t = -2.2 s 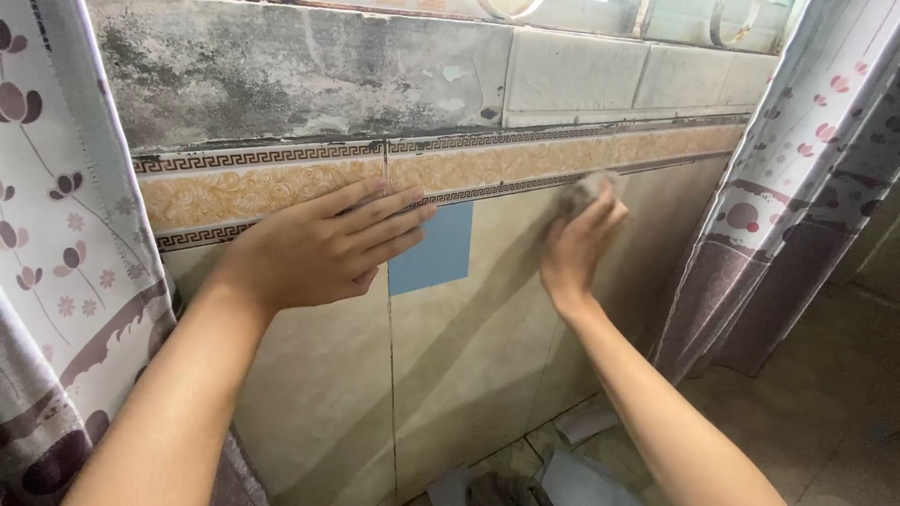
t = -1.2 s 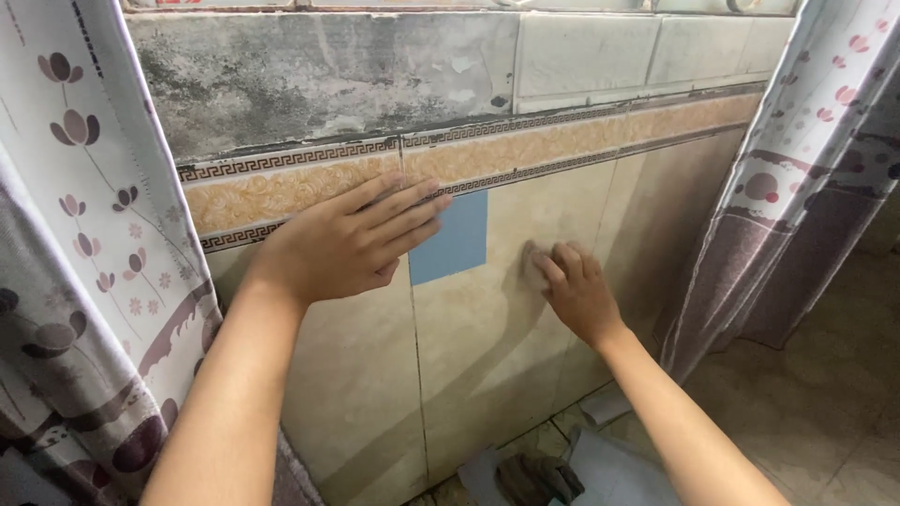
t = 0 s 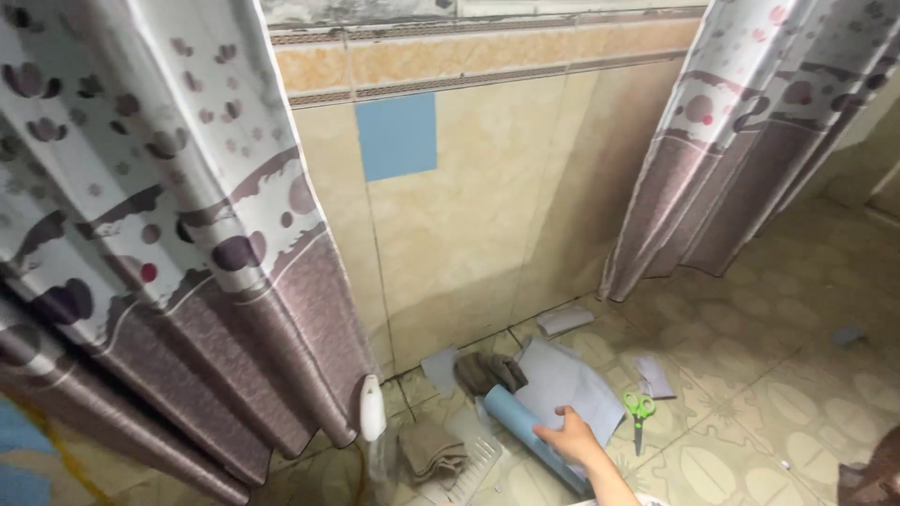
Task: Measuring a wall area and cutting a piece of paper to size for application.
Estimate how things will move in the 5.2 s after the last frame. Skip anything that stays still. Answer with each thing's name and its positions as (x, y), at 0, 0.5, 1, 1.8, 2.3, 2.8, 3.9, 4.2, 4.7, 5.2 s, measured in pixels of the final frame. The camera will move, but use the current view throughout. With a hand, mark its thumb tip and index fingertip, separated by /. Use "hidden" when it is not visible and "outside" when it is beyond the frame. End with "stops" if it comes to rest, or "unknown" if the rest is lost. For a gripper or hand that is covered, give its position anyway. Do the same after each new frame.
orange and black tape measure: hidden outside outside (473, 442) (476, 469) (477, 458) (431, 491) outside outside (509, 469)
right hand: (536, 430)/(556, 408) (535, 422)/(535, 412) (487, 482)/(478, 476) (472, 466)/(470, 424) (481, 450)/(470, 433) (484, 452)/(482, 428) (455, 471)/(437, 451) outside/(434, 480) outside/(540, 480) (490, 491)/(533, 443)

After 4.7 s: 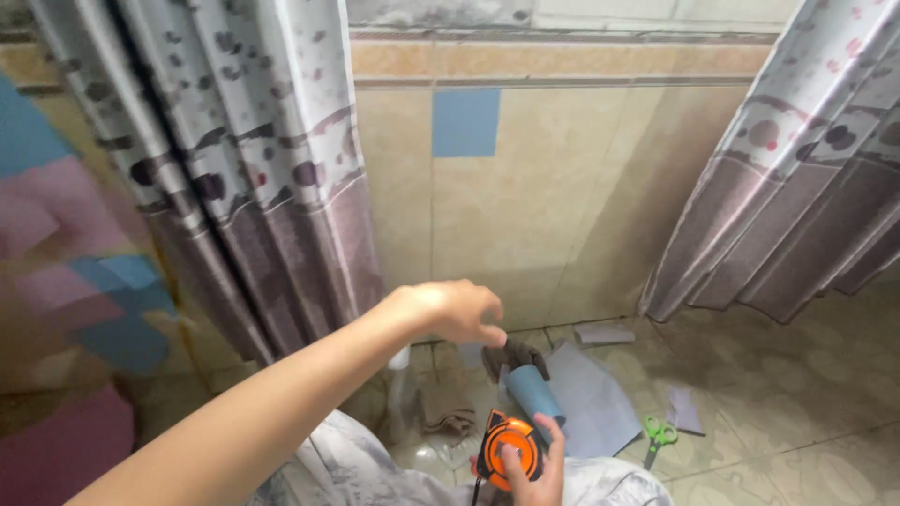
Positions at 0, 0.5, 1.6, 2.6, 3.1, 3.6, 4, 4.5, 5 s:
orange and black tape measure: (510, 453) (506, 394) (485, 362) (510, 348) (523, 365) (521, 215) (509, 110) (531, 99) (531, 90)
left hand: (493, 344)/(485, 326) (491, 354)/(468, 358) (447, 303)/(446, 306) (462, 312)/(467, 321) (481, 334)/(478, 338) (457, 199)/(447, 201) (441, 102)/(429, 96) (441, 86)/(419, 79) (442, 80)/(422, 83)
right hand: (506, 452)/(535, 419) (490, 414)/(536, 388) (474, 386)/(497, 356) (495, 369)/(521, 336) (508, 382)/(530, 363) (494, 241)/(524, 198) (473, 131)/(507, 94) (499, 123)/(530, 86) (509, 109)/(535, 81)

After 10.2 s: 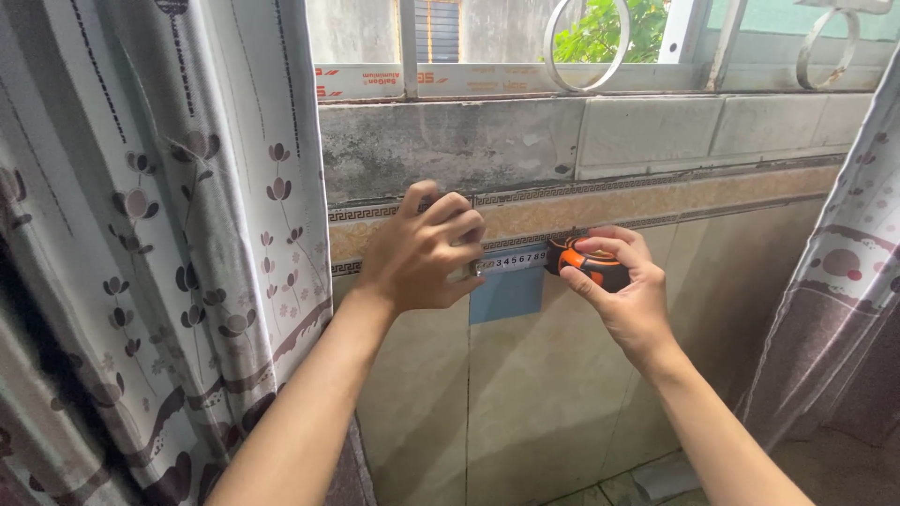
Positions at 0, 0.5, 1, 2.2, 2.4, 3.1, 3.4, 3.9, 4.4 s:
orange and black tape measure: (588, 263) (587, 262) (589, 263) (565, 345) (564, 341) (558, 343) stops
left hand: (479, 272)/(468, 255) (474, 276)/(468, 248) (474, 282)/(480, 239) (468, 261)/(494, 218) (468, 261)/(495, 218) (477, 259)/(497, 216) stops
right hand: (562, 270)/(583, 248) (562, 270)/(583, 250) (567, 269)/(586, 250) (542, 349)/(573, 339) (542, 343)/(574, 334) (536, 347)/(568, 334) (538, 351)/(570, 342) (538, 346)/(571, 335) (537, 347)/(569, 334)

